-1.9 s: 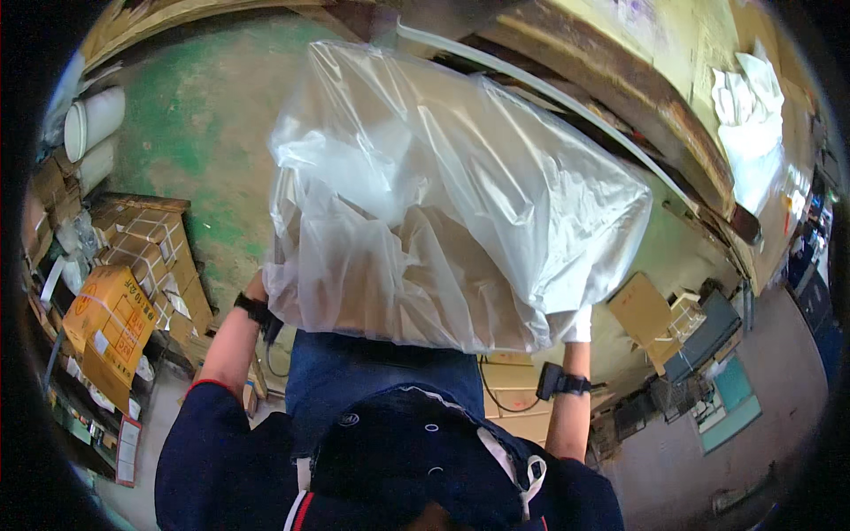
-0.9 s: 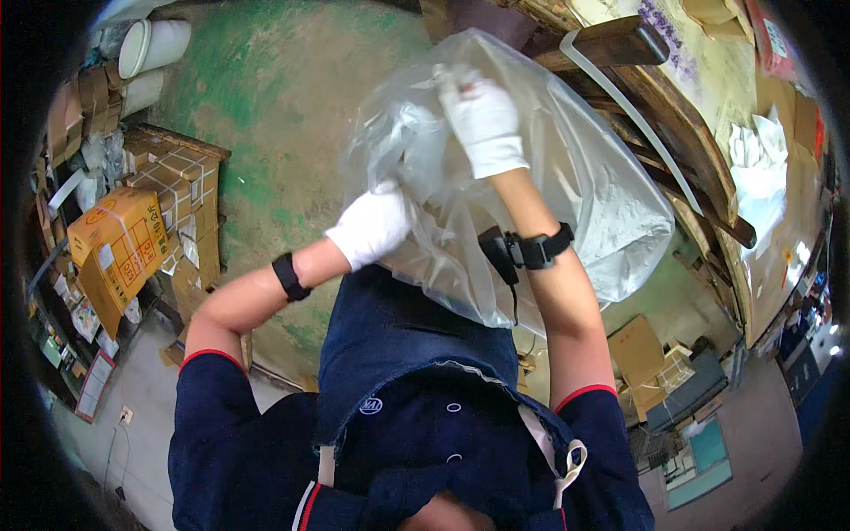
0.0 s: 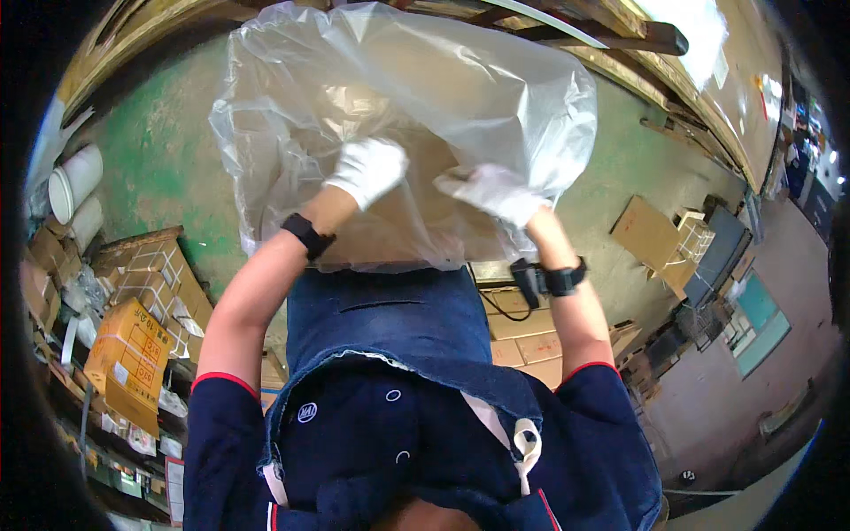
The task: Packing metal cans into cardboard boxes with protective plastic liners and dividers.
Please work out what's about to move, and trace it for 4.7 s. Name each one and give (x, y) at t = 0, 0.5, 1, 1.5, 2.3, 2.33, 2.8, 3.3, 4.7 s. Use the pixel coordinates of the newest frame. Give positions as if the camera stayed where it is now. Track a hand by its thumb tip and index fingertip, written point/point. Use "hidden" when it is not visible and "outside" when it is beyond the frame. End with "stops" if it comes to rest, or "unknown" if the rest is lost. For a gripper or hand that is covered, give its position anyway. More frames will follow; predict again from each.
clear plastic liner bag: (405, 139) (399, 146) (402, 153) (391, 154) (398, 146) (400, 150) (397, 141) stops
left hand: (391, 163)/(387, 163) (408, 196)/(408, 185) (343, 169)/(348, 147) (342, 154)/(344, 126) (314, 216)/(324, 197) (303, 218)/(316, 198) (184, 189)/(195, 171) unknown
right hand: (449, 174)/(457, 158) (457, 123)/(473, 113) (444, 155)/(453, 119) (443, 144)/(460, 118) (503, 266)/(510, 265) (486, 266)/(487, 259) (338, 260)/(349, 247) (378, 300)/(380, 295) (422, 339)/(453, 288)

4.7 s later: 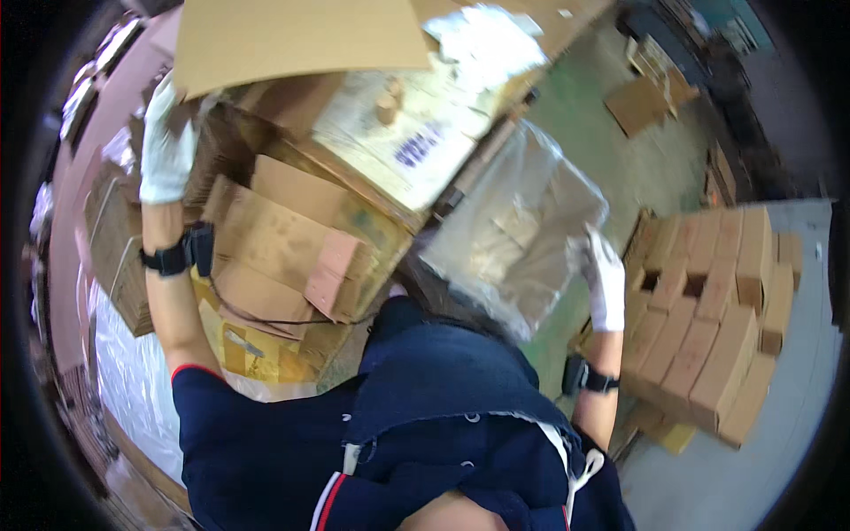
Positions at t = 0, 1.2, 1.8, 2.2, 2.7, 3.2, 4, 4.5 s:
clear plastic liner bag: (515, 228) (515, 228) (536, 144) (524, 220) stops
flat cardboard sheet: (303, 37) (507, 234) (540, 231) (522, 238) (496, 240) (483, 237) (492, 227) (492, 227)
left hand: (174, 87)/(194, 65) (450, 269)/(442, 250) (514, 153)/(503, 152) (514, 174)/(507, 160) (463, 275)/(468, 237) (455, 278)/(457, 243) (534, 246)/(529, 238) (174, 188)/(155, 190)
right hand: (595, 244)/(587, 231) (542, 238)/(558, 238) (573, 234)/(574, 235) (553, 230)/(554, 235) (510, 237)/(530, 214) (487, 257)/(511, 233) (505, 256)/(503, 253) (541, 244)/(539, 245)

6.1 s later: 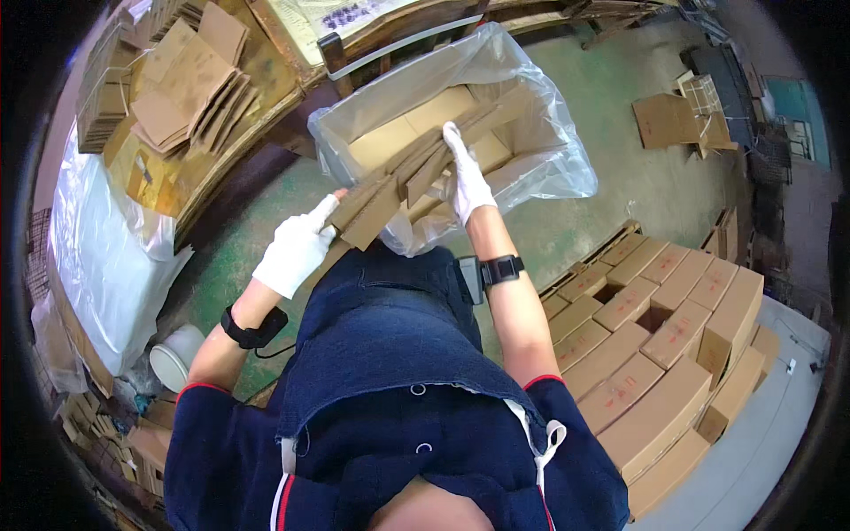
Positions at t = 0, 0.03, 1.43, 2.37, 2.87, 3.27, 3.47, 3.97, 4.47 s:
cardboard grid divider: (405, 175) (403, 172) (425, 148) (426, 146) (435, 140) (451, 133) stops
left hand: (328, 233)/(342, 196) (329, 231)/(343, 193) (384, 186)/(376, 200) (405, 188)/(402, 207) (405, 187)/(395, 199) (431, 180)/(433, 187) (531, 191)/(533, 194) (625, 146)/(612, 145) (626, 62)/(617, 63)
right hand: (448, 132)/(449, 135) (445, 133)/(439, 133) (470, 139)/(471, 135) (471, 128)/(471, 124) (473, 153)/(479, 155) (551, 172)/(548, 189) (555, 196)/(556, 191) (616, 155)/(609, 154) (646, 114)/(640, 114)

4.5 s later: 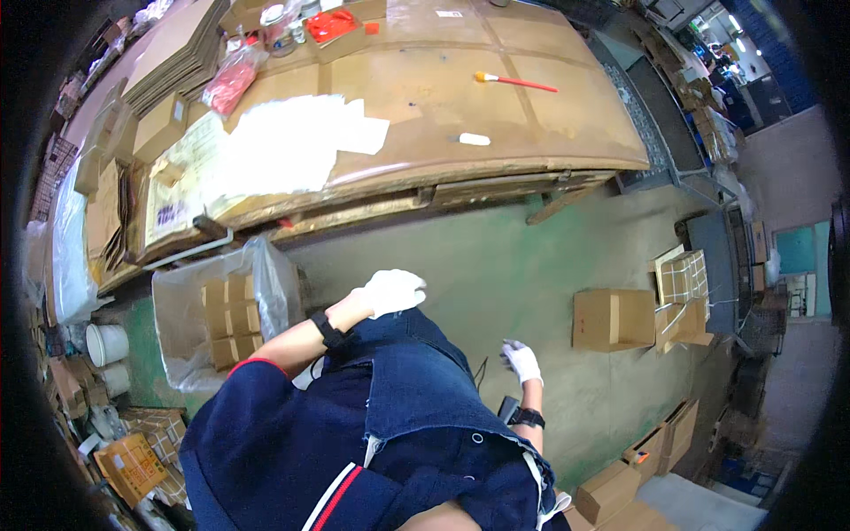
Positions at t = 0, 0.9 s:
left hand: (422, 295)/(423, 290) (523, 82)/(517, 77)
right hand: (504, 346)/(503, 340) (652, 281)/(647, 278)

